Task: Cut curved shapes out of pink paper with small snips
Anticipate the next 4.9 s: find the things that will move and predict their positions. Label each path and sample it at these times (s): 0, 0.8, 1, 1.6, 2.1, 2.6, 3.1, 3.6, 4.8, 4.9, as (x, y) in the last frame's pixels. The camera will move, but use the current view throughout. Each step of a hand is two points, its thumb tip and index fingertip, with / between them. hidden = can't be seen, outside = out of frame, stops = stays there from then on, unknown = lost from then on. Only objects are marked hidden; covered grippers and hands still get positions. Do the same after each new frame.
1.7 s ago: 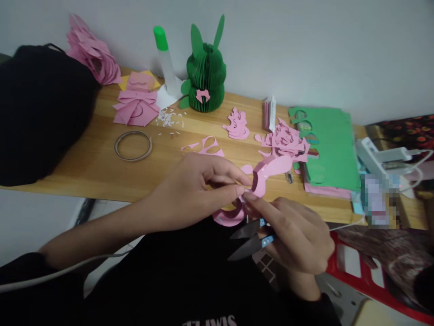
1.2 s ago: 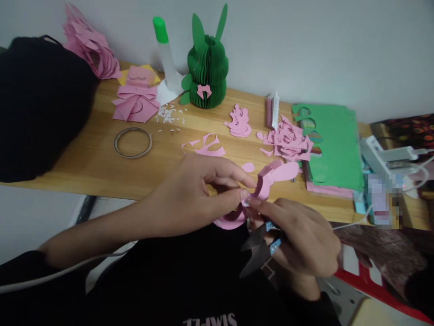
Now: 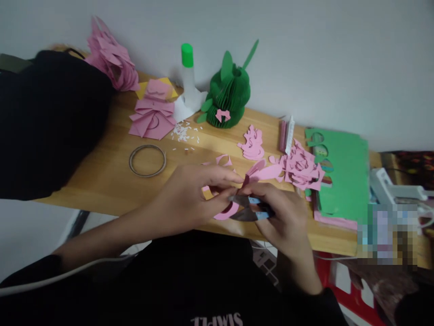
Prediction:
small black snips with blue handles: (250, 207) (230, 190) (249, 171) (266, 157) (262, 157) (259, 162) (254, 164) (254, 166) (258, 164) (258, 165)
wavy pink paper bunny cutout: (245, 187) (218, 154) (223, 150) (239, 149) (242, 147) (234, 144) (236, 147) stops
left hand: (233, 191)/(245, 193) (210, 152)/(221, 147) (213, 151)/(226, 143) (224, 154)/(233, 150) (228, 154)/(236, 153) (224, 149)/(232, 144) (223, 150)/(234, 146) stops
right hand: (246, 199)/(240, 198) (227, 171)/(214, 171) (228, 163)/(238, 161) (232, 159)/(248, 165) (235, 156)/(250, 164) (233, 161)/(236, 156) (236, 166)/(233, 161) (236, 169)/(234, 162) (237, 164)/(234, 161) (236, 165)/(233, 161)

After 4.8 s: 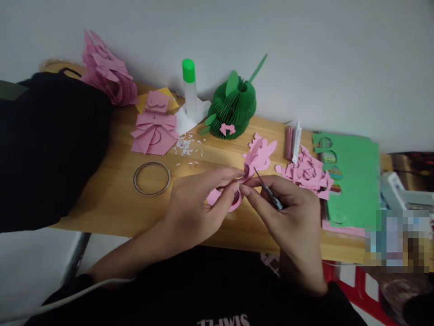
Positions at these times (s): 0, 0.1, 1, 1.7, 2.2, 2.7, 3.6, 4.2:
small black snips with blue handles: (269, 192) (269, 192) (270, 195) (262, 184) (226, 175) (231, 156) (218, 163) (223, 167)
wavy pink paper bunny cutout: (244, 177) (244, 177) (245, 179) (233, 177) (220, 163) (195, 161) (199, 153) (205, 156)
left hand: (232, 182)/(247, 179) (232, 183)/(246, 179) (234, 184)/(247, 181) (225, 177)/(231, 170) (209, 173)/(216, 167) (187, 166)/(190, 156) (189, 164)/(189, 157) (196, 168)/(193, 155)
right hand: (246, 190)/(243, 186) (245, 191)/(242, 187) (247, 195)/(244, 189) (238, 185)/(235, 187) (224, 178)/(219, 174) (214, 160)/(216, 167) (195, 170)/(198, 185) (204, 175)/(202, 185)

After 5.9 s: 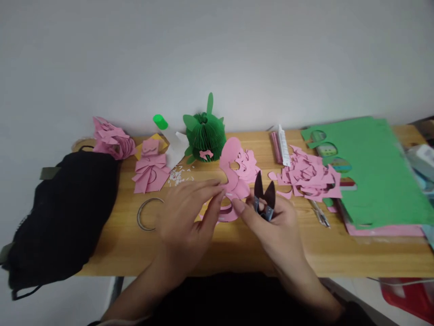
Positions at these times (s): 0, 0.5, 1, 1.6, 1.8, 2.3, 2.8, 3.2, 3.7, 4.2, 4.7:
small black snips with blue handles: (264, 199) (261, 216) (260, 217) (263, 193) (257, 189) (251, 205) (252, 216) (256, 224) (276, 218) (276, 214) (267, 214)
wavy pink paper bunny cutout: (233, 184) (237, 185) (237, 185) (231, 183) (231, 184) (236, 201) (239, 209) (242, 214) stops
small pink paper petal: hidden hidden hidden hidden hidden hidden hidden (269, 218) (269, 218) (267, 220) (251, 221)
left hand: (220, 193)/(224, 191) (225, 198)/(232, 193) (223, 197)/(233, 193) (204, 189)/(209, 189) (181, 184)/(187, 182) (175, 188)/(178, 181) (173, 177)/(174, 174) (168, 179)/(174, 176) (180, 183)/(162, 158) (229, 208)/(231, 206) (247, 220)/(247, 225)
right hand: (233, 200)/(253, 222) (240, 212)/(232, 207) (235, 212)/(230, 204) (234, 196)/(241, 211) (233, 194)/(246, 209) (239, 209)/(241, 221) (243, 217)/(238, 222) (247, 226)/(245, 225) (270, 221)/(270, 208) (268, 221)/(268, 215) (255, 220)/(256, 224)

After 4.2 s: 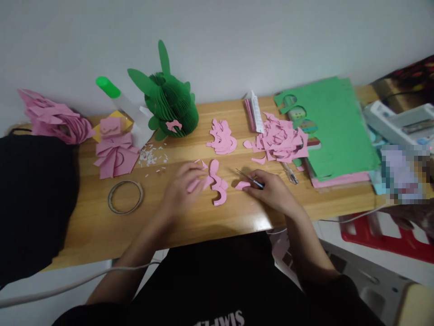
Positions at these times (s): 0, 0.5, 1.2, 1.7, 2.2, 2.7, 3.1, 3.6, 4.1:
small black snips with blue handles: (252, 179) (241, 178) (236, 173) stops
small pink paper petal: (242, 186) (225, 187) stops
left hand: (204, 178)/(207, 176) (223, 187)/(223, 192) (215, 200)/(218, 195) (214, 200)/(217, 195) (215, 200)/(218, 194) (215, 198)/(217, 195) (215, 197)/(216, 194) (219, 201)/(218, 189) (215, 189)/(218, 189)
right hand: (245, 187)/(244, 182) (229, 185)/(232, 190) (228, 182)/(237, 186) (227, 180)/(236, 184) (227, 181)/(235, 185) (228, 182)/(234, 184) (228, 183)/(233, 185) (228, 183)/(232, 186) (224, 185)/(230, 187)

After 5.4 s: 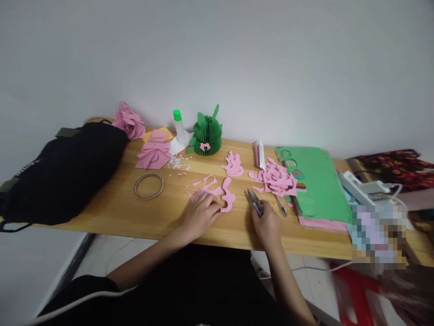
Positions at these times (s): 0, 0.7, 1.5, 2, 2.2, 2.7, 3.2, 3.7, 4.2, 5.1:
small black snips with blue handles: (256, 203) (245, 203) (232, 177) (260, 158) (270, 155) (251, 154) (252, 153) (237, 185) (245, 183) (244, 176)
pink paper sheet with curved holes: (205, 190) (205, 195) (214, 177) (226, 168) (235, 159) (229, 185) (223, 158) (221, 146) (221, 150) (221, 151)
left hand: (220, 211)/(221, 211) (200, 188)/(194, 192) (213, 181)/(207, 179) (207, 155)/(204, 155) (203, 156)/(204, 165) (224, 170)/(219, 183) (219, 159)/(218, 164) (219, 146)/(216, 150) (221, 150)/(219, 155) (224, 151)/(219, 158)
right hand: (255, 206)/(256, 204) (238, 202)/(237, 209) (217, 178)/(225, 192) (241, 160)/(245, 170) (248, 156)/(254, 169) (236, 164)/(249, 174) (254, 144)/(238, 162) (237, 177)/(231, 195) (246, 171)/(238, 193) (249, 165)/(234, 183)

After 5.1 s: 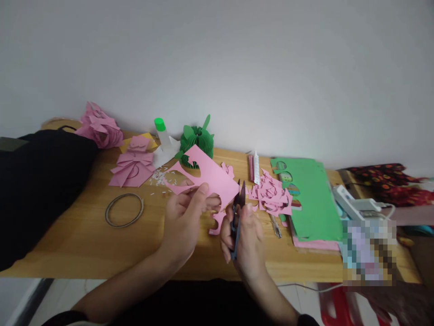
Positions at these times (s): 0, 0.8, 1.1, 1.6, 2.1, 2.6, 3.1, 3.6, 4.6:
small black snips with blue handles: (238, 216) (235, 218) (235, 222) (237, 225) (234, 228) (237, 227) (236, 226) (235, 229) (226, 249)
pink paper sheet with curved holes: (211, 177) (210, 177) (209, 174) (209, 177) (207, 176) (213, 181) (214, 181) (213, 185) (226, 198)
left hand: (213, 185)/(208, 190) (217, 187)/(201, 194) (220, 192)/(203, 199) (219, 197)/(201, 210) (217, 197)/(191, 194) (221, 202)/(186, 206) (219, 202)/(196, 201) (212, 194)/(197, 213) (215, 205)/(193, 221)
right hand: (244, 203)/(225, 220) (240, 209)/(224, 230) (239, 213)/(225, 235) (240, 213)/(227, 236) (236, 217)/(227, 241) (239, 214)/(227, 237) (238, 216)/(228, 240) (236, 220)/(233, 247) (230, 243)/(236, 273)

